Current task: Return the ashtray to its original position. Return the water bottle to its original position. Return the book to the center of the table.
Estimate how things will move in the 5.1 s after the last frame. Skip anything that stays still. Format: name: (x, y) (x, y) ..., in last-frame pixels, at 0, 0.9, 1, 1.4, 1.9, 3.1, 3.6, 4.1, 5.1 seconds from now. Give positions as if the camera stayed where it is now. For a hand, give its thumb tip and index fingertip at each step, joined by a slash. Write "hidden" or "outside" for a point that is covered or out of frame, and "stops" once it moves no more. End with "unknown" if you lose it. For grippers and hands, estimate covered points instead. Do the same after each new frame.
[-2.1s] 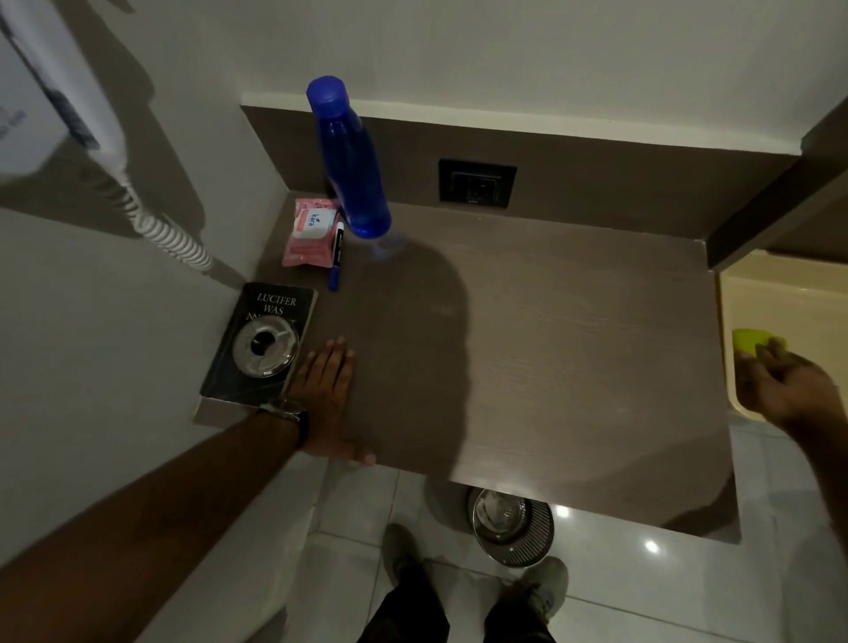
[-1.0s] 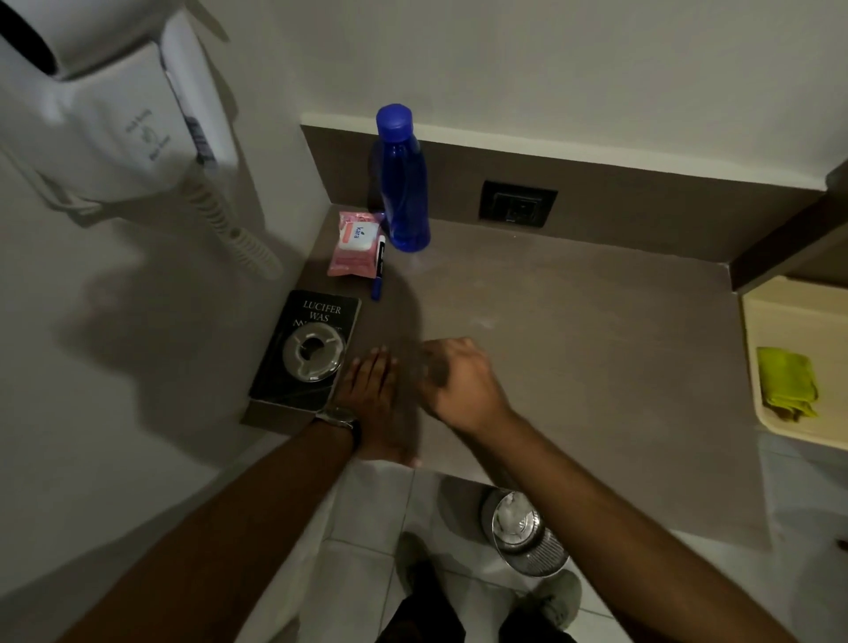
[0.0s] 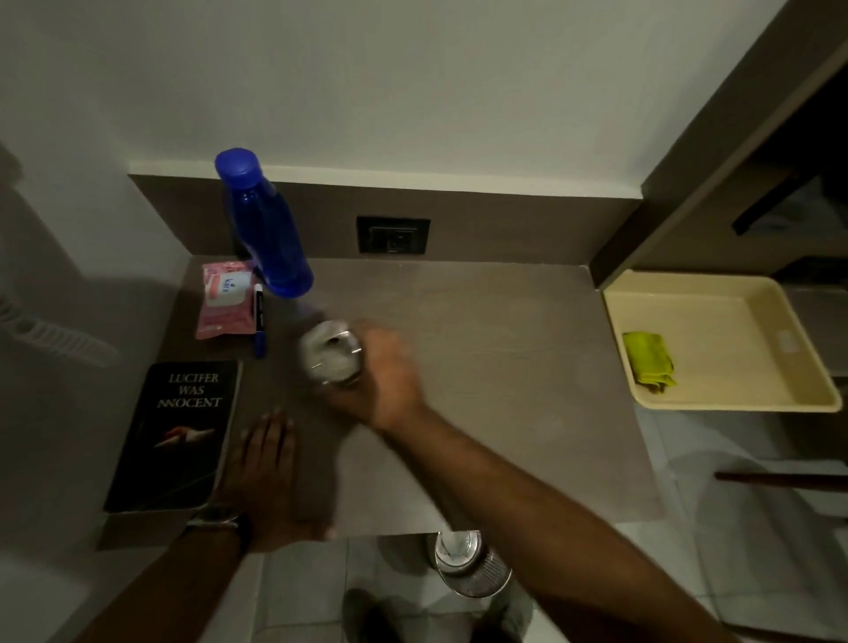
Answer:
round steel ashtray: (331, 353) (543, 279) stops
blue water bottle: (268, 228) (268, 228) (268, 228) (259, 219) (291, 233) (464, 262) stops
black paperback book: (176, 434) (176, 434) (176, 434) (176, 434) (176, 434) (176, 434) (179, 436) (273, 329) (435, 430)
left hand: (342, 508)/(281, 452) (339, 522)/(284, 415) stops
right hand: (320, 376)/(342, 332) (511, 282)/(571, 264) (461, 282)/(504, 253) (248, 276)/(275, 237) (285, 274)/(311, 241) (310, 377)/(333, 343) (205, 429)/(228, 361) (308, 319)/(306, 298) (448, 379)/(453, 366)

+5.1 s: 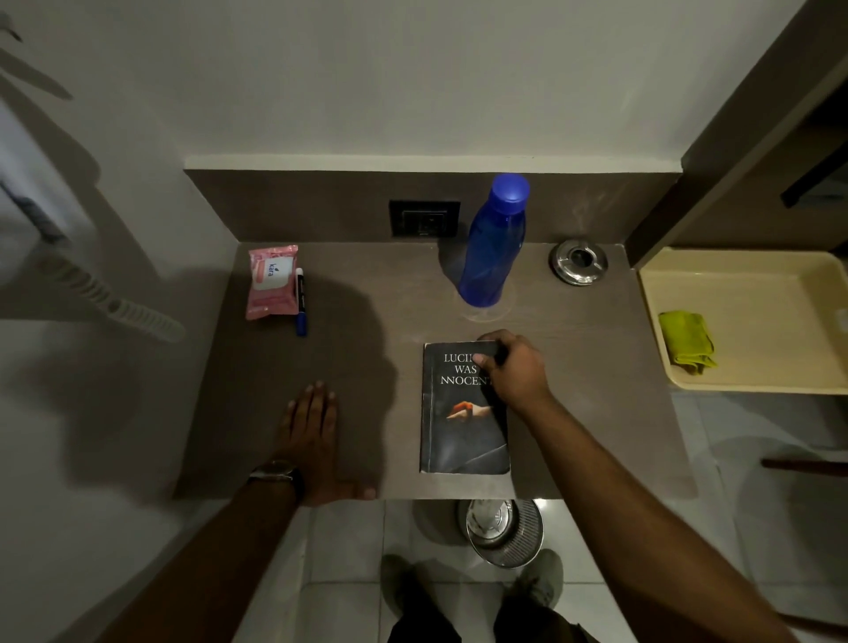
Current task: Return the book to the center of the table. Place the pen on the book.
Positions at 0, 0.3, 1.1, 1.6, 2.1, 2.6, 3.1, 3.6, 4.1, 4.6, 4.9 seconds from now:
black paperback book: (465, 406) (467, 414) (465, 413) (485, 375) stops
blue and white marker pen: (301, 301) (301, 301) (301, 301) (301, 301) (301, 301) (301, 301) (306, 294) (479, 308) (480, 315) (479, 311) (476, 308)
right hand: (478, 357)/(483, 345) (484, 363)/(483, 348) (484, 353)/(487, 342) (442, 409)/(465, 360) (442, 408)/(459, 354) (346, 352)/(359, 328) (315, 322)/(330, 310) (519, 311)/(516, 302) (518, 317)/(511, 308) (517, 315)/(517, 302) (462, 305)/(470, 287)

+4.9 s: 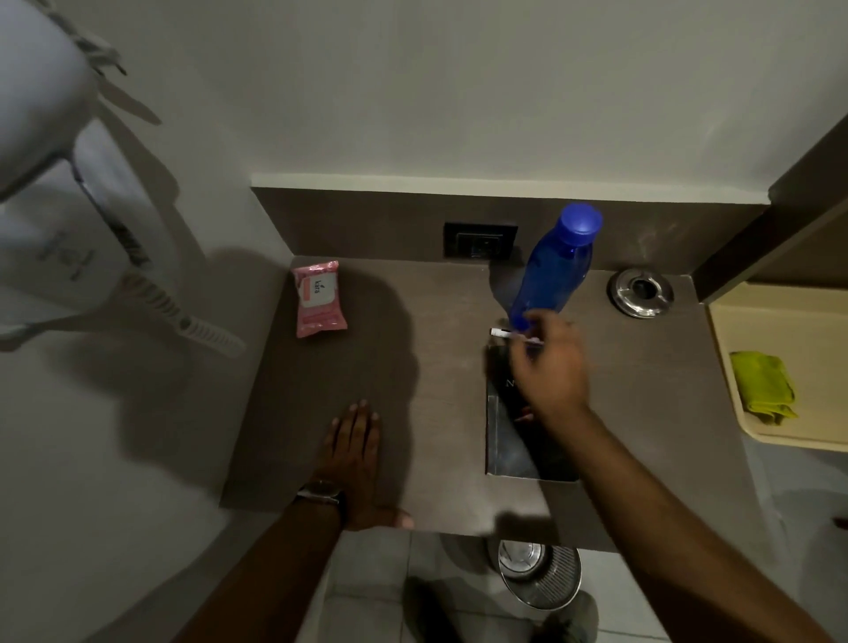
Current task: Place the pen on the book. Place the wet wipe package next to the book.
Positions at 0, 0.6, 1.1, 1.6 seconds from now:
pink wet wipe package: (318, 298) (317, 298) (409, 368) (453, 402)
right hand: (516, 335)/(526, 317) (337, 316)/(341, 324) (432, 415)/(422, 422) (473, 452)/(460, 456)

